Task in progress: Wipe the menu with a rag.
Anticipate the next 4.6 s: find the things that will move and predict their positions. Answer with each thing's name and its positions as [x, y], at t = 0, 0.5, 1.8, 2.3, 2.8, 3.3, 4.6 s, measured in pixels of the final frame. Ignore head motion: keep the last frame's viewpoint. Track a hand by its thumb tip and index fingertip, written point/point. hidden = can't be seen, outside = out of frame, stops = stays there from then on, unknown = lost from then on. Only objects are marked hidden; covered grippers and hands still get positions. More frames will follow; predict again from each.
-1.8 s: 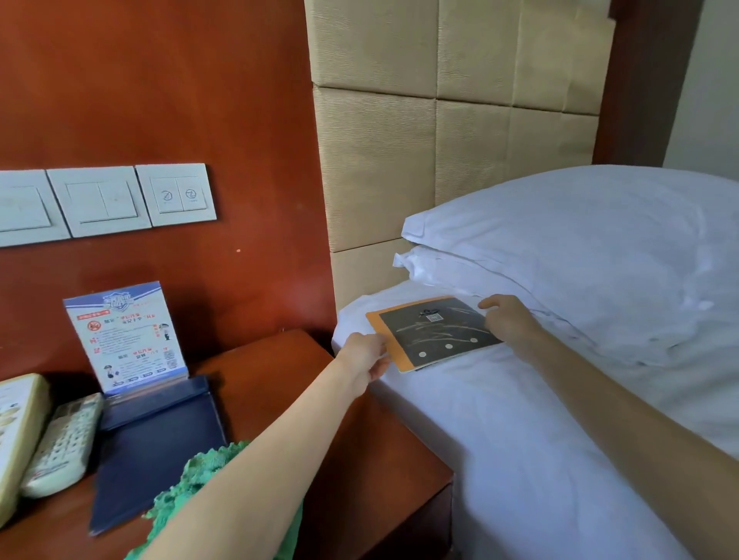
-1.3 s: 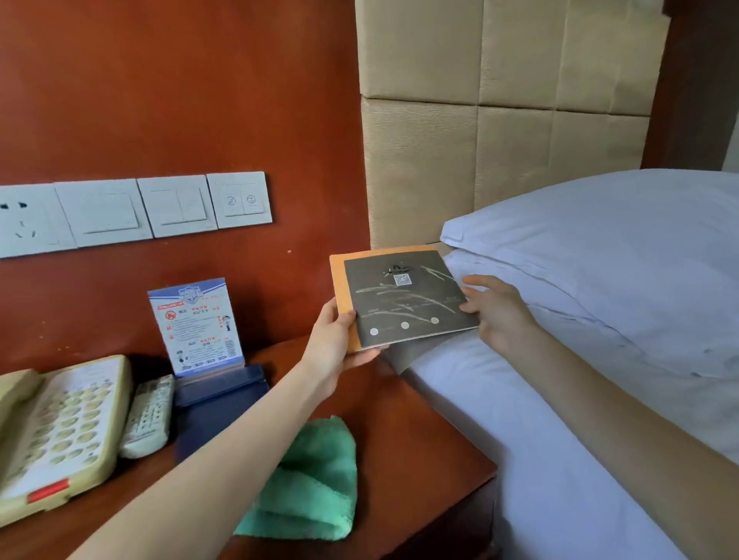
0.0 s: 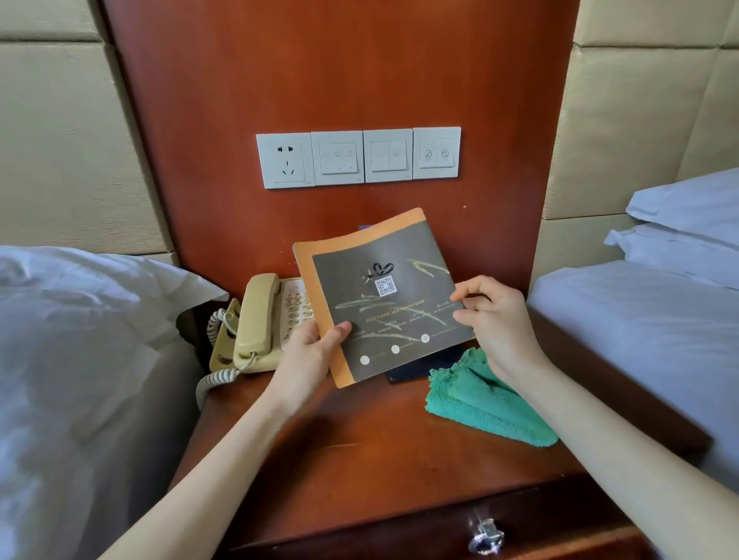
gray and orange menu booklet: [381, 296] [354, 288] [326, 288] [324, 290] [375, 322] [356, 311] [340, 299]
green rag: [485, 402] [476, 396] [384, 299] [413, 300] [391, 304] [365, 320] [373, 337]
left hand: [346, 323]/[354, 315] [325, 304]/[336, 298] [288, 299]/[306, 299] [284, 304]/[298, 297] [332, 322]/[341, 334] [318, 315]/[335, 323] [294, 305]/[315, 309]
right hand: [456, 317]/[451, 298] [443, 405]/[451, 359] [390, 309]/[374, 285] [413, 302]/[391, 284] [395, 306]/[379, 280] [378, 335]/[356, 304] [381, 337]/[361, 329]

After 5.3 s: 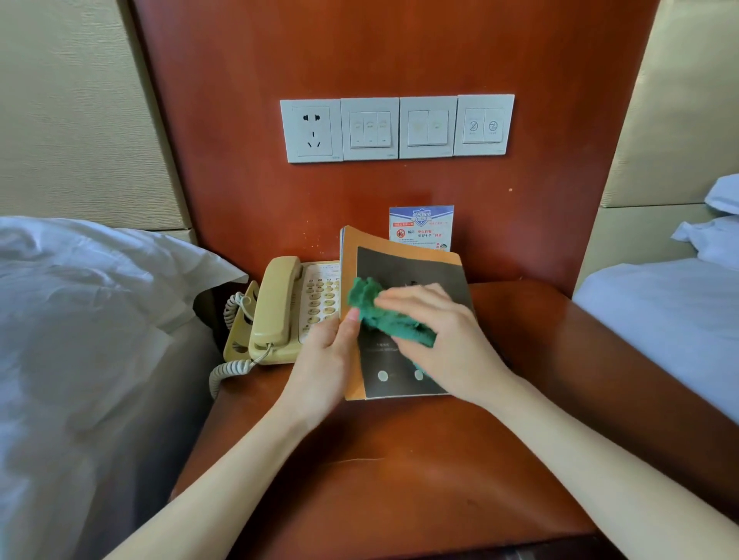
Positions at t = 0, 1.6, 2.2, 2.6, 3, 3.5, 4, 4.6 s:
gray and orange menu booklet: [406, 318] [385, 247] [382, 319] [381, 360] [382, 341] [407, 358] [417, 354] [416, 343]
green rag: [389, 315] [482, 321] [462, 304] [451, 294] [456, 290] [435, 295] [435, 303] [464, 279]
left hand: [353, 305]/[376, 319] [306, 272]/[333, 252] unknown
right hand: [395, 334]/[377, 297] [455, 288]/[450, 271] unknown

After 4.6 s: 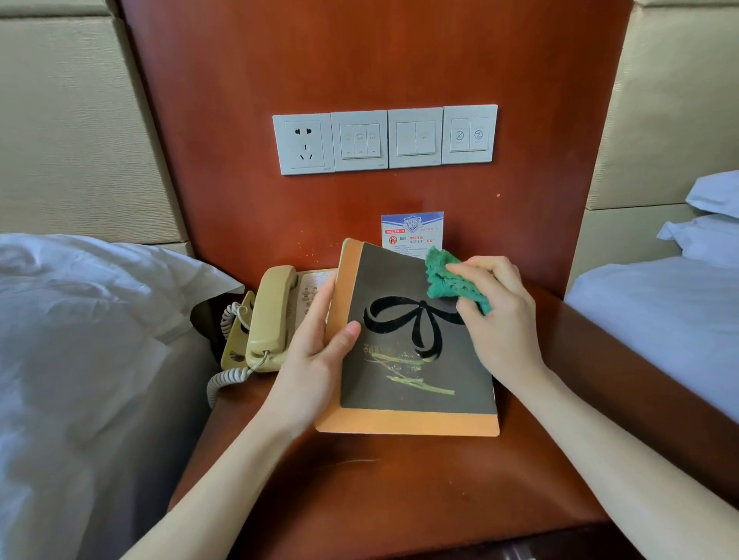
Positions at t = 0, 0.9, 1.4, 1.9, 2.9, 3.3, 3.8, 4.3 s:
gray and orange menu booklet: [409, 344] [331, 301] [356, 317] [349, 311] [348, 306] [353, 310] [389, 331] [383, 338]
green rag: [454, 282] [392, 341] [391, 337] [426, 311] [455, 300] [367, 351] [441, 287] [379, 338]
left hand: [355, 321]/[344, 270] [277, 300]/[263, 263] [307, 307]/[292, 268] [295, 305]/[278, 262] [294, 304]/[273, 261] [302, 307]/[286, 264] [341, 319]/[329, 275] [334, 321]/[326, 280]
right hand: [469, 294]/[455, 266] [419, 344]/[391, 338] [405, 347]/[371, 317] [440, 323]/[420, 298] [461, 294]/[453, 266] [385, 365]/[354, 341] [440, 279]/[442, 251] [398, 349]/[367, 326]

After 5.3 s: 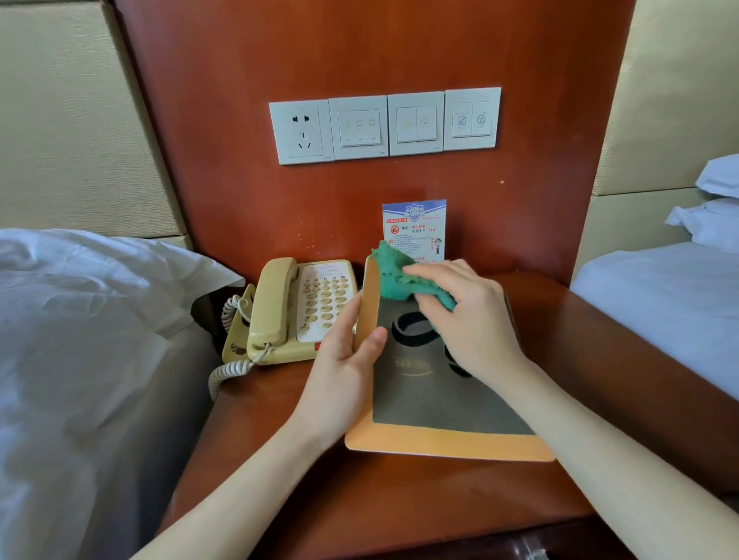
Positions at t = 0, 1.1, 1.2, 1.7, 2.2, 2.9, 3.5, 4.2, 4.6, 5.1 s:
gray and orange menu booklet: [436, 364] [387, 340] [374, 332] [344, 288] [418, 301] [371, 296] [402, 315] [389, 316] [386, 308] [408, 318]
green rag: [406, 277] [397, 379] [410, 367] [486, 313] [524, 341] [504, 355] [488, 290] [413, 330] [383, 359] [432, 306]
left hand: [384, 331]/[382, 295] [327, 315]/[341, 305] [316, 306]/[321, 302] [277, 283]/[287, 270] [330, 316]/[369, 296] [332, 300]/[339, 280] [367, 335]/[367, 288] [350, 328]/[361, 280] [347, 325]/[358, 280] [370, 329]/[377, 291]
right hand: [423, 293]/[406, 267] [423, 364]/[393, 385] [439, 351]/[410, 372] [505, 297]/[493, 307] [489, 272]/[490, 294] [456, 314]/[451, 324] [488, 279]/[481, 262] [423, 329]/[400, 318] [388, 369]/[360, 356] [428, 300]/[420, 275]

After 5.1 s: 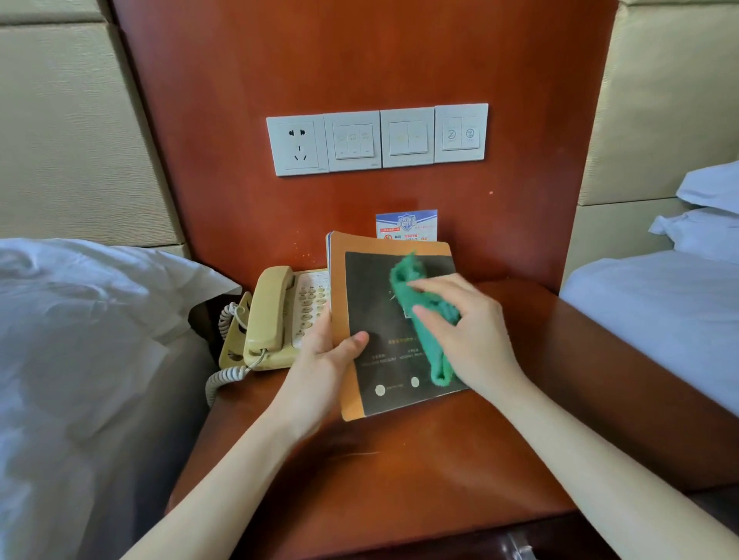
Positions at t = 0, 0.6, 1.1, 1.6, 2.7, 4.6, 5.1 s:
gray and orange menu booklet: [400, 323] [397, 324] [399, 322] [356, 289] [393, 330] hidden [376, 310]
green rag: [423, 312] [471, 315] [469, 304] [465, 324] [422, 333] [331, 342] [363, 409]
left hand: [363, 334]/[370, 297] [353, 332]/[361, 298] [351, 332]/[360, 297] [323, 315]/[325, 279] [353, 332]/[361, 304] unknown
right hand: [418, 306]/[411, 282] [480, 290]/[482, 302] [473, 288]/[458, 269] [467, 297]/[456, 294] [424, 316]/[406, 306] [336, 336]/[314, 332] [376, 409]/[347, 401]

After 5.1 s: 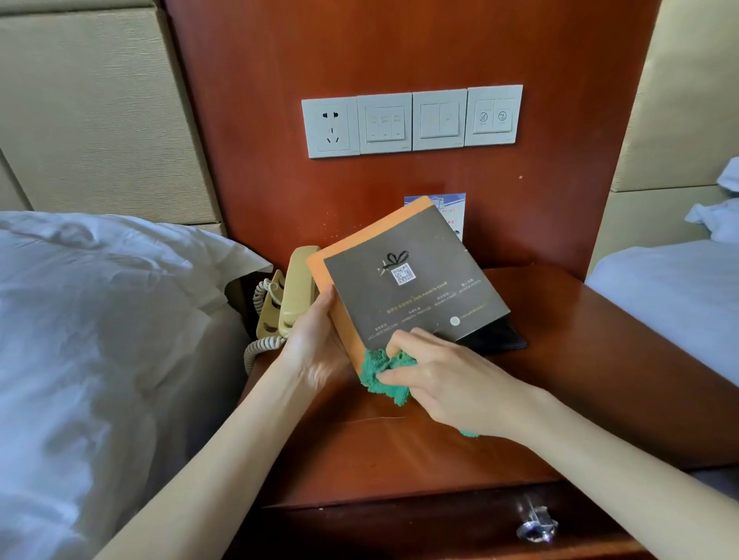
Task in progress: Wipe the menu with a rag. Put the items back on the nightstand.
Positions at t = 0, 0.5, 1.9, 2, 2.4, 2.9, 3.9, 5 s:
gray and orange menu booklet: [404, 289] [430, 317] [406, 282] [406, 262] [479, 208] [545, 219] [536, 289] [582, 296]
green rag: [393, 378] [386, 261] [521, 378] [521, 378] [521, 378] [521, 378] [521, 378] [533, 369]
left hand: [334, 289]/[367, 285] [378, 293]/[389, 271] [343, 271]/[353, 259] [338, 257]/[349, 253] [399, 220]/[406, 214] [447, 254]/[461, 246] [427, 285]/[443, 280] [488, 350]/[481, 355]
right hand: [404, 378]/[376, 370] [395, 267]/[376, 247] [498, 334]/[469, 321] [510, 302]/[469, 279] [490, 242]/[481, 215] [603, 261]/[576, 218] [572, 316]/[525, 288] [548, 363]/[573, 384]

